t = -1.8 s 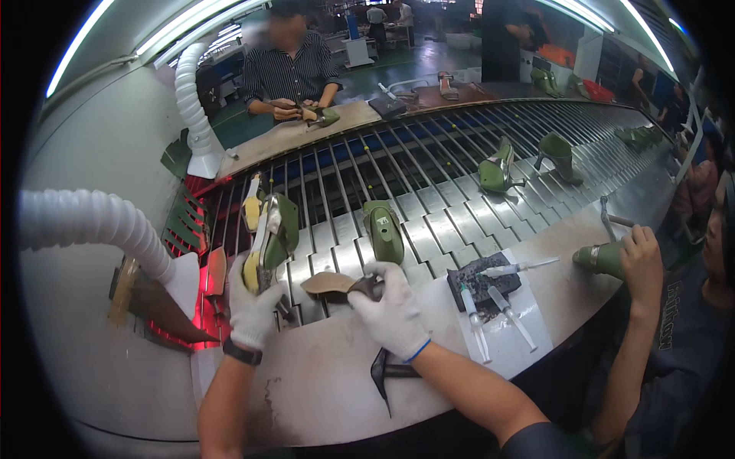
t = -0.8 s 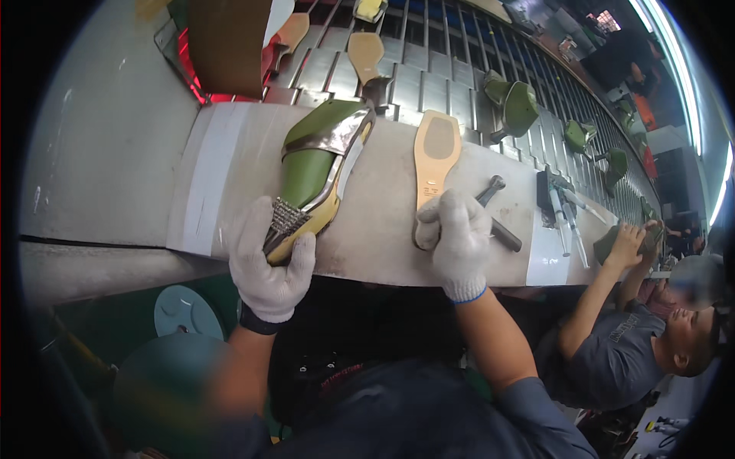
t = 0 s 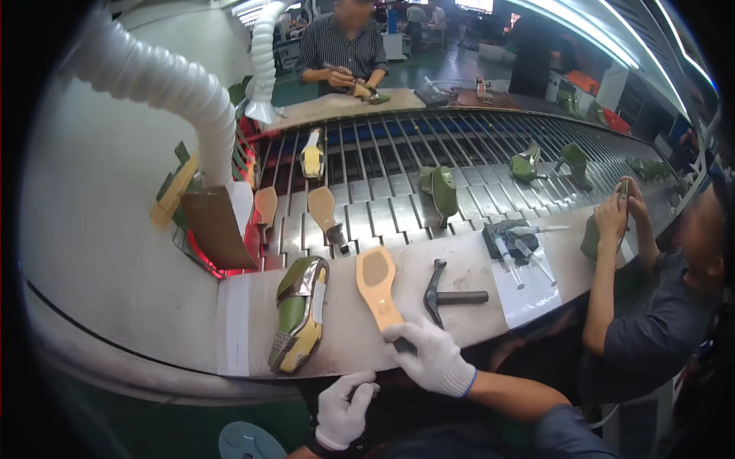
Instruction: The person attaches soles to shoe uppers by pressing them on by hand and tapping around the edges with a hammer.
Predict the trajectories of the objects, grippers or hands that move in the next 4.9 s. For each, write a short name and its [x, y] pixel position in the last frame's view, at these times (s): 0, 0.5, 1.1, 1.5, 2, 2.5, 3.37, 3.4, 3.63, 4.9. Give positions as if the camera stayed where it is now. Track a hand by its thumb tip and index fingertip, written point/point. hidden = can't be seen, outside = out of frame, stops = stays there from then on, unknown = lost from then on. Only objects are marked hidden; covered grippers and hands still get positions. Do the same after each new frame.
green lasted shoe upper with silver straps: [299, 312] [299, 312] [299, 312] [299, 309] [272, 340] [258, 319] [314, 314] [313, 316] [315, 320] [325, 331]
tan sole with silver heel: [381, 296] [382, 341] [382, 269] [380, 267] [376, 280] [412, 373] [338, 362] [335, 362] [334, 360] [324, 377]
left hand: [368, 382]/[371, 374] [391, 381]/[397, 392] [360, 344]/[353, 331] [301, 361]/[264, 346] [240, 352]/[231, 339] [226, 308]/[212, 271] [301, 355]/[321, 278] [309, 371]/[323, 281] [320, 379]/[326, 289] [262, 338]/[317, 312]
right hand: [393, 348]/[392, 329] [399, 398]/[401, 376] [370, 298]/[374, 305] [373, 295]/[383, 309] [381, 327]/[388, 307] [419, 388]/[408, 390] [343, 377]/[339, 381] [342, 378]/[340, 386] [342, 383]/[342, 391] [330, 398]/[330, 401]

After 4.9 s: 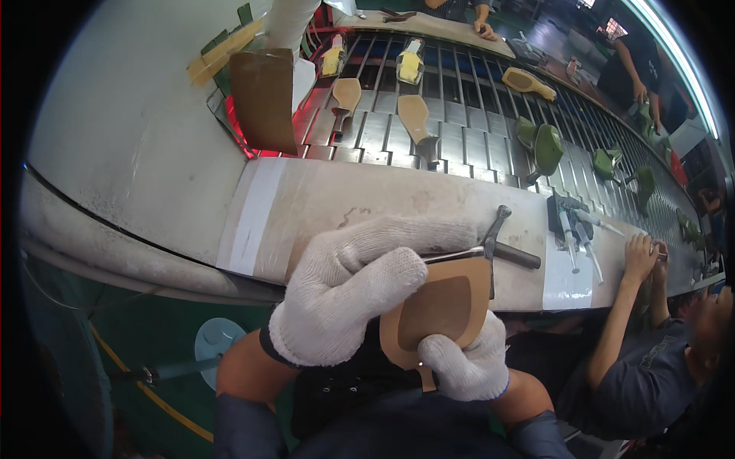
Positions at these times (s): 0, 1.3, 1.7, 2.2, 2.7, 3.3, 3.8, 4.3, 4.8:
green lasted shoe upper with silver straps: [448, 255] [410, 241] [361, 219] [347, 268] [366, 235] [393, 231] [380, 252] [370, 280] [364, 277]
tan sole with silver heel: [436, 312] [455, 240] [358, 289] [305, 304] [322, 274] [374, 280] [393, 293] [384, 302] [376, 298]
left hand: [419, 253]/[457, 230] [429, 207]/[455, 127] [300, 201]/[355, 183] [292, 233]/[298, 219] [290, 249]/[295, 230] [355, 279]/[360, 251] [445, 210]/[437, 179] [354, 191]/[404, 216] [340, 201]/[400, 221]
right hand: [414, 334]/[408, 337] [461, 247]/[439, 232] [395, 316]/[389, 310] [330, 322]/[344, 316] [349, 278]/[365, 276] [390, 286]/[399, 269] [481, 259]/[476, 229] [399, 294]/[387, 264] [395, 282]/[375, 244]

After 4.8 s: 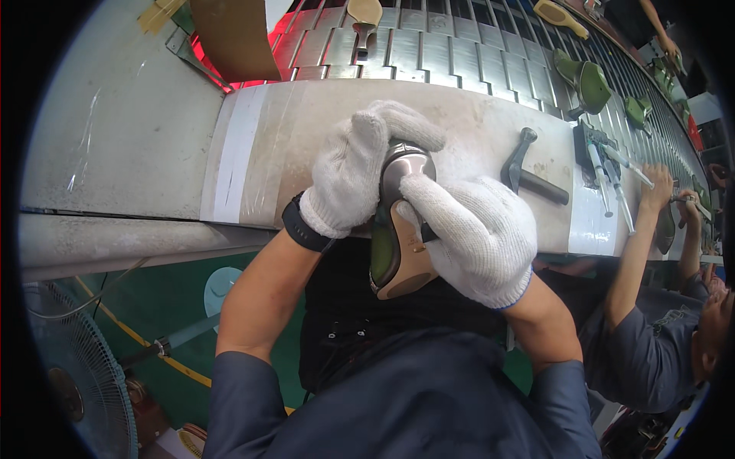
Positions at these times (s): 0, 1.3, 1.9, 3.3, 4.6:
green lasted shoe upper with silver straps: [388, 212] [414, 197] [417, 196] [427, 197] [389, 181]
tan sole with silver heel: [409, 241] [450, 206] [453, 207] [463, 200] [397, 218]
left hand: [357, 115]/[431, 142] [453, 92]/[458, 80] [466, 93]/[479, 107] [474, 90]/[469, 98] [402, 237]/[381, 179]
right hand: [429, 218]/[407, 171] [452, 124]/[470, 115] [439, 142]/[452, 124] [447, 143]/[458, 125] [413, 228]/[410, 163]

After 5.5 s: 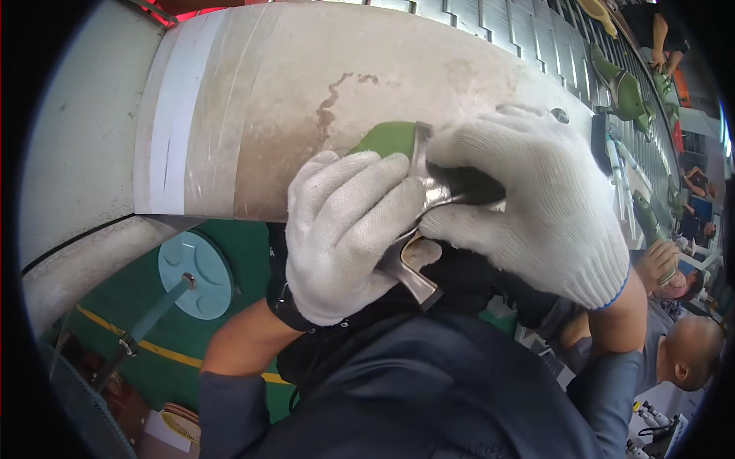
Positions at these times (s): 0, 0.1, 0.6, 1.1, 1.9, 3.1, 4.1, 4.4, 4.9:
green lasted shoe upper with silver straps: [402, 161] [391, 133] [467, 144] [469, 135] [474, 140] [488, 143] [481, 158] [470, 156] [480, 148]
tan sole with silver heel: [411, 247] [430, 245] [482, 178] [488, 158] [441, 240] [486, 168] [464, 250] [491, 180] [494, 160]
black cobbler's hammer: [558, 117] [558, 117] [540, 160] [554, 203] [612, 138] [516, 284] [524, 283] [558, 250] [601, 152]
left hand: [436, 237]/[423, 181] [442, 210]/[428, 161] [450, 189]/[459, 100] [477, 168]/[483, 79] [488, 152]/[489, 86] [496, 113]/[485, 91] [446, 167]/[452, 113] [474, 185]/[471, 95] [487, 170]/[489, 93]
right hand: [461, 219]/[448, 154] [462, 190]/[443, 130] [554, 172]/[559, 145] [520, 187]/[530, 152] [569, 127]/[560, 101] [455, 238]/[489, 209] [469, 288]/[481, 252] [504, 254]/[515, 217] [556, 129]/[549, 114]

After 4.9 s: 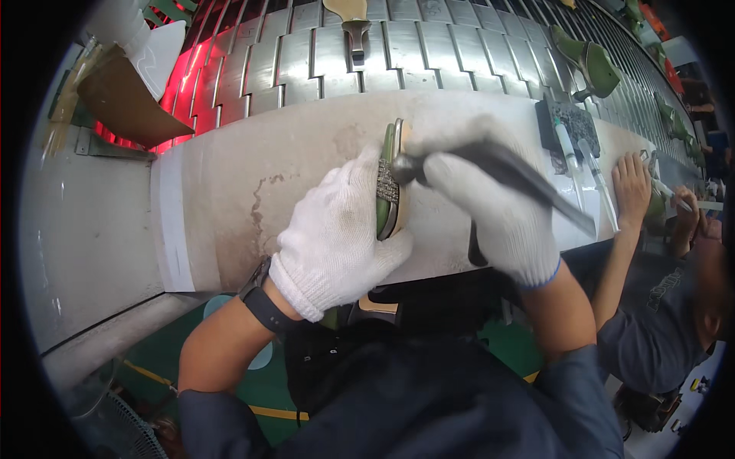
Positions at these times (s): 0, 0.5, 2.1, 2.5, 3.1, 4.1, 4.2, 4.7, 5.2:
green lasted shoe upper with silver straps: [385, 207] [350, 193] [311, 207] [320, 211] [323, 218] [336, 231] [331, 228] [333, 225] [319, 216]
tan sole with silver heel: [402, 212] [377, 188] [358, 197] [368, 198] [380, 216] [392, 213] [388, 213] [396, 231] [368, 212]
black cobbler's hammer: [488, 166] [486, 176] [431, 366] [424, 387] [438, 293] [375, 166] [387, 165] [366, 170] [448, 242]
left hand: [397, 223]/[381, 153] [373, 231]/[334, 120] [380, 280]/[332, 259] [376, 283]/[341, 269] [362, 287]/[350, 287] [380, 300]/[366, 303] [375, 297]/[357, 300] [370, 294]/[354, 295] [377, 277]/[346, 274]
right hand: [429, 167]/[424, 152] [460, 152]/[448, 148] [394, 361]/[392, 338] [375, 389]/[374, 361] [389, 312]/[388, 271] [335, 196]/[341, 183] [336, 205]/[344, 193] [331, 185]/[321, 166] [397, 257]/[388, 233]

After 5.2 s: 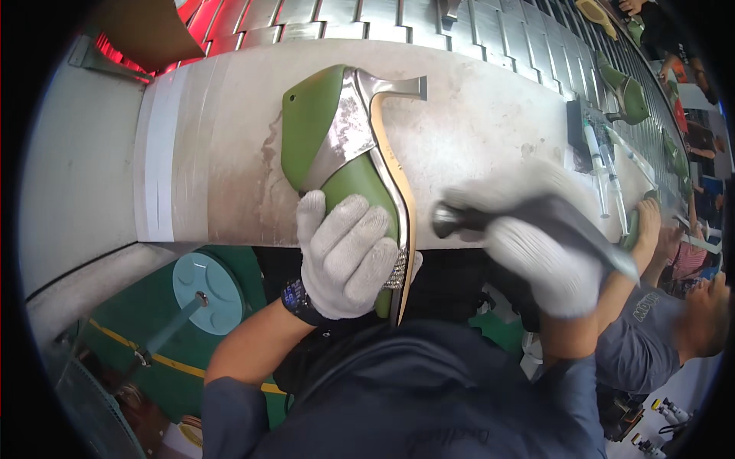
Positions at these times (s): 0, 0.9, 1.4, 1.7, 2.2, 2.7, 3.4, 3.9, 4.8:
green lasted shoe upper with silver straps: [347, 166] [327, 221] [561, 25] [571, 28] stops
tan sole with silver heel: [396, 172] [321, 273] [532, 49] [548, 49] stops
black cobbler's hammer: [534, 220] [477, 150] stops
tan sole with silver heel: [448, 10] [448, 10] [448, 10] [448, 10] [448, 10] [448, 10] outside [502, 10] [502, 11]
left hand: [414, 246]/[391, 239] [141, 296]/[219, 183] [332, 187]/[318, 148] [324, 186]/[314, 151] [362, 234]/[384, 194] [362, 172]/[371, 123] [475, 11]/outside outside [351, 11]/outside
right hand: [488, 228]/[466, 198] [482, 193]/[377, 200] [575, 30]/[579, 23] [469, 23]/[476, 10] [270, 309]/[223, 281] [243, 266]/[217, 226] [496, 16]/[500, 14] [496, 18]/[488, 24] [484, 25]/[502, 19]

